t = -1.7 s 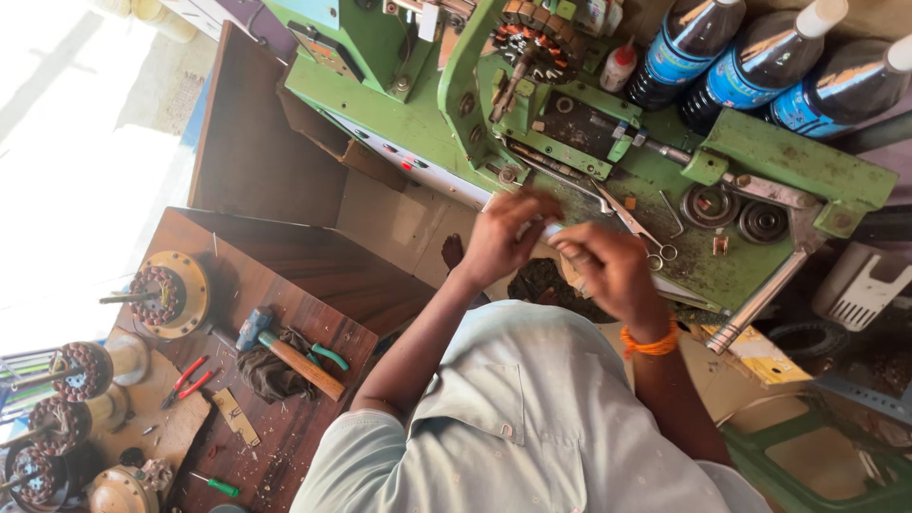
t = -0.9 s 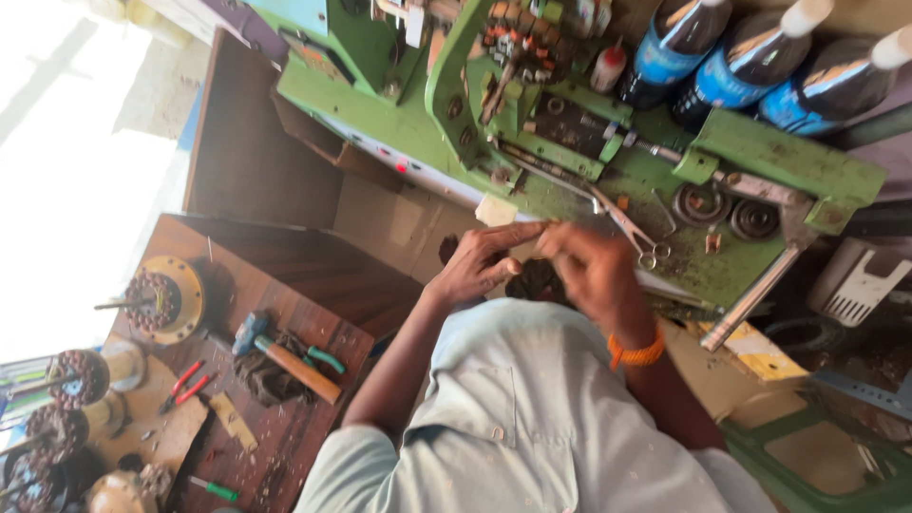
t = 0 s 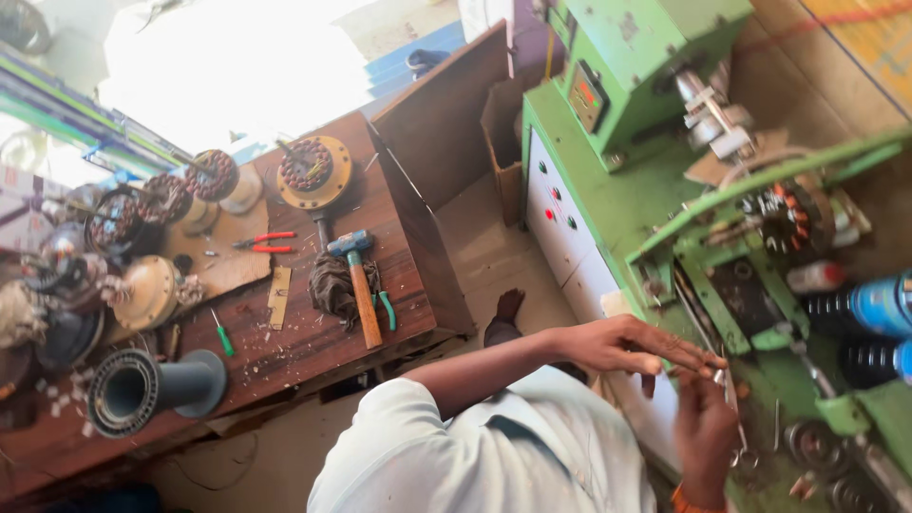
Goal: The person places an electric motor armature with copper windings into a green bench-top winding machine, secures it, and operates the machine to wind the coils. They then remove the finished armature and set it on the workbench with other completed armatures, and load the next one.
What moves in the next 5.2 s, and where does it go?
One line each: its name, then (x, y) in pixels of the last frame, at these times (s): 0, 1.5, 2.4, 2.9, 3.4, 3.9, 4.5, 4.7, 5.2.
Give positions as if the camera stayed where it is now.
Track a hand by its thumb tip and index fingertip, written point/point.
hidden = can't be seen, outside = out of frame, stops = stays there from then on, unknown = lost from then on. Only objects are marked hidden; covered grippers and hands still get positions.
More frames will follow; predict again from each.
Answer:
thin copper winding wire: (717, 373) (671, 323) (674, 322) (685, 302) (680, 303) (659, 302) (692, 287) (677, 293) (661, 290)
left hand: (654, 383)/(694, 378) (675, 313)/(664, 334) (673, 338)/(671, 322) (672, 350)/(686, 327) (644, 311)/(679, 307) (639, 331)/(641, 321) (665, 313)/(687, 288) (653, 318)/(675, 298) (658, 293)/(665, 290)
right hand: (689, 374)/(686, 373) (668, 334)/(671, 329) (679, 322)/(672, 317) (688, 315)/(675, 314) (672, 313)/(670, 312) (657, 320)/(660, 319) (688, 297)/(683, 294) (678, 303)/(674, 299) (656, 290)/(662, 293)

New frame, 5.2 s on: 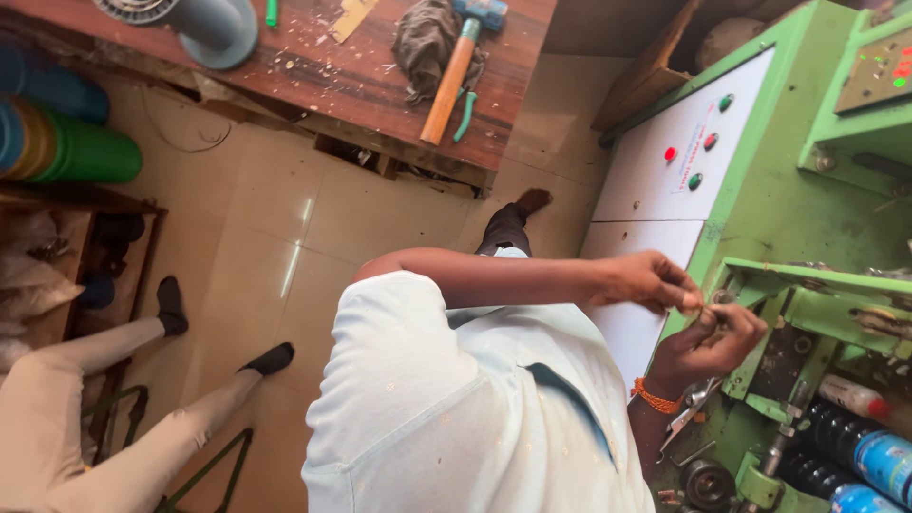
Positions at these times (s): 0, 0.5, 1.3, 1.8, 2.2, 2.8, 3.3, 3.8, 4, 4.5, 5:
thin copper winding wire: (704, 305) (688, 303) (662, 299) (699, 341) (674, 317) (695, 325) (750, 387) (782, 360) (823, 342) (824, 378) (820, 398)
left hand: (694, 303)/(699, 304) outside (709, 231)/(715, 233) (789, 242)/(791, 243) (692, 286)/(690, 298) (663, 295)/(702, 307) (731, 331)/(766, 340) (771, 337)/(802, 342) (837, 277)/(864, 279) (867, 263)/(888, 261) (861, 279)/(883, 278)
right hand: (710, 304)/(709, 311) (669, 268)/(658, 264) (630, 357)/(625, 345) (613, 453)/(612, 439) (660, 356)/(658, 343) (692, 360)/(692, 352) (754, 443)/(757, 445) (777, 372)/(774, 378) (826, 420)/(802, 409) outside outside

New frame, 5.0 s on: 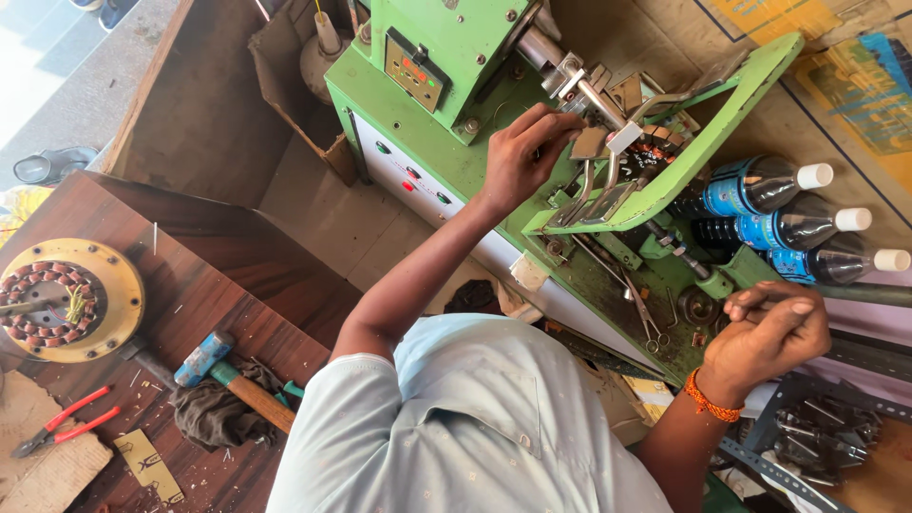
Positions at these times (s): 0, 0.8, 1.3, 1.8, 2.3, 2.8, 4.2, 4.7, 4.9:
thin copper winding wire: (656, 214) (667, 221) (690, 148) (632, 112) (632, 217) (562, 183) (676, 154) (656, 136) (658, 132)
metal rotating winding flyer arm: (590, 97) (590, 97) (590, 97) (590, 97) (590, 97) (590, 97) (560, 82) (567, 67) (567, 67)
left hand: (573, 133)/(579, 123) (586, 143)/(597, 127) (571, 140)/(612, 103) (597, 132)/(629, 89) (565, 213)/(585, 199) (499, 197)/(512, 190) (631, 115)/(626, 110) (643, 122)/(651, 109) (652, 98)/(665, 82)
right hand: (811, 296)/(756, 301) (819, 311)/(764, 312) (795, 201)/(790, 193) (629, 138)/(640, 131) (763, 266)/(729, 263) (636, 184)/(633, 167) (730, 199)/(711, 202) (656, 146)/(638, 149) (650, 154)/(641, 150)

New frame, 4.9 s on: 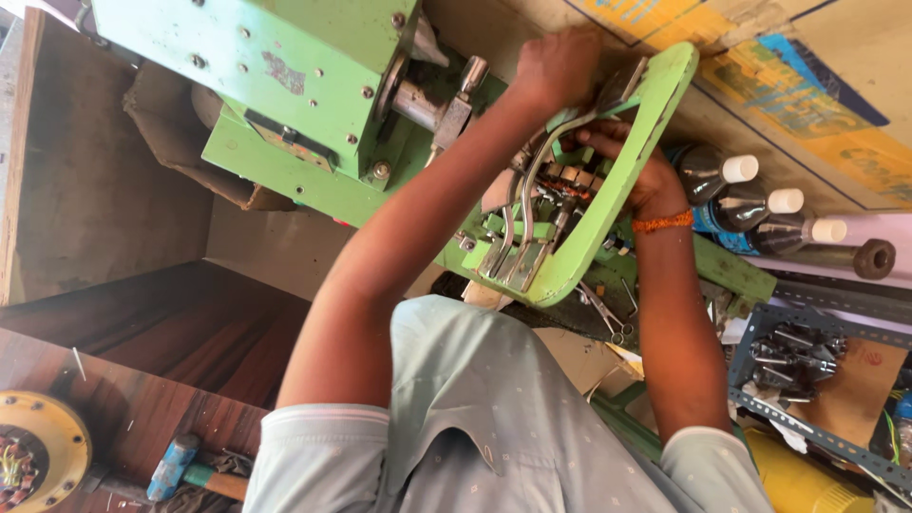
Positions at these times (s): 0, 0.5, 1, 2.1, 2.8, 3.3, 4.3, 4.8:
thin copper winding wire: (587, 111) (505, 242) (437, 292) (484, 247) (568, 90) (600, 94) (520, 197) (600, 76)
left hand: (575, 74)/(585, 53) (476, 259)/(469, 246) (418, 275)/(411, 270) (486, 257)/(477, 225) (541, 104)/(522, 109) (586, 92)/(596, 87) (517, 213)/(510, 213) (580, 68)/(587, 39)
right hand: (583, 139)/(573, 134) (592, 175)/(581, 177) (595, 203)/(586, 193) (612, 114)/(603, 112) (604, 101)/(593, 95) (608, 122)/(603, 122) (624, 117)/(616, 120) (610, 113)/(606, 115)

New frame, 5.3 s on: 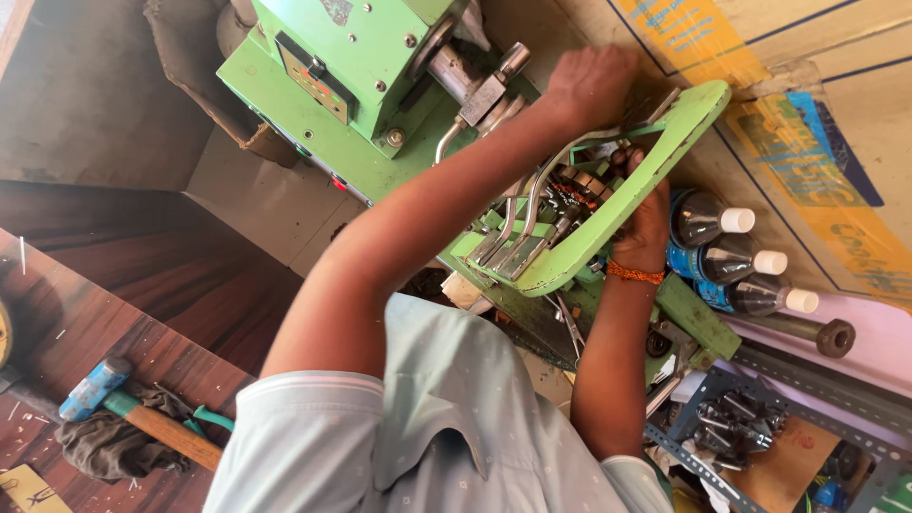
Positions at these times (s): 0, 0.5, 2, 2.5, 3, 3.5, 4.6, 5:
thin copper winding wire: (624, 114) (597, 84) (574, 117) (572, 113) hidden hidden hidden hidden
left hand: (621, 95)/(629, 66) (574, 36)/(557, 34) (574, 130)/(570, 108) (563, 93)/(557, 87) (449, 98)/(448, 94) (492, 209)/(487, 184) (353, 111)/(302, 46) (352, 112)/(305, 49)
right hand: (638, 151)/(627, 155) (636, 155)/(639, 150) (577, 142)/(574, 133) (581, 133)/(577, 123) (600, 144)/(586, 143) (625, 149)/(610, 149) (649, 129)/(643, 133) (651, 127)/(644, 129)

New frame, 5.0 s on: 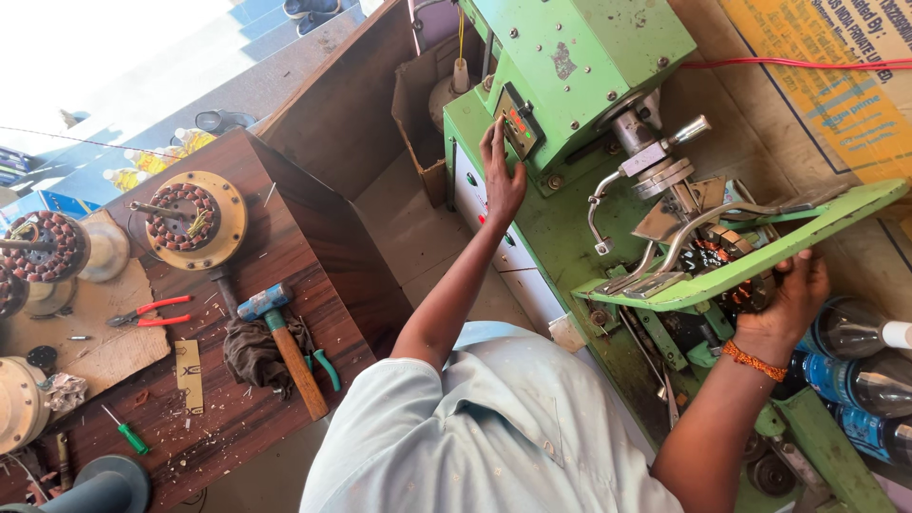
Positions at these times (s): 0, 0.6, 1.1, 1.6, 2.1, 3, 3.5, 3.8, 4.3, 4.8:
left hand: (513, 168)/(498, 112) (500, 167)/(496, 100) (475, 214)/(469, 214) (459, 205)/(450, 197) (442, 189)/(433, 186) (449, 203)/(441, 193) (454, 196)/(448, 186) (474, 160)/(459, 129) (492, 144)/(469, 87) (482, 138)/(456, 87)
right hand: (807, 245)/(798, 246) (799, 241)/(790, 242) (803, 231)/(786, 236) (801, 219)/(789, 227) (792, 223)/(774, 230) (784, 223)/(771, 231) (789, 228)/(776, 233) (801, 227)/(790, 238) (793, 250)/(782, 254) (768, 244)/(751, 249)

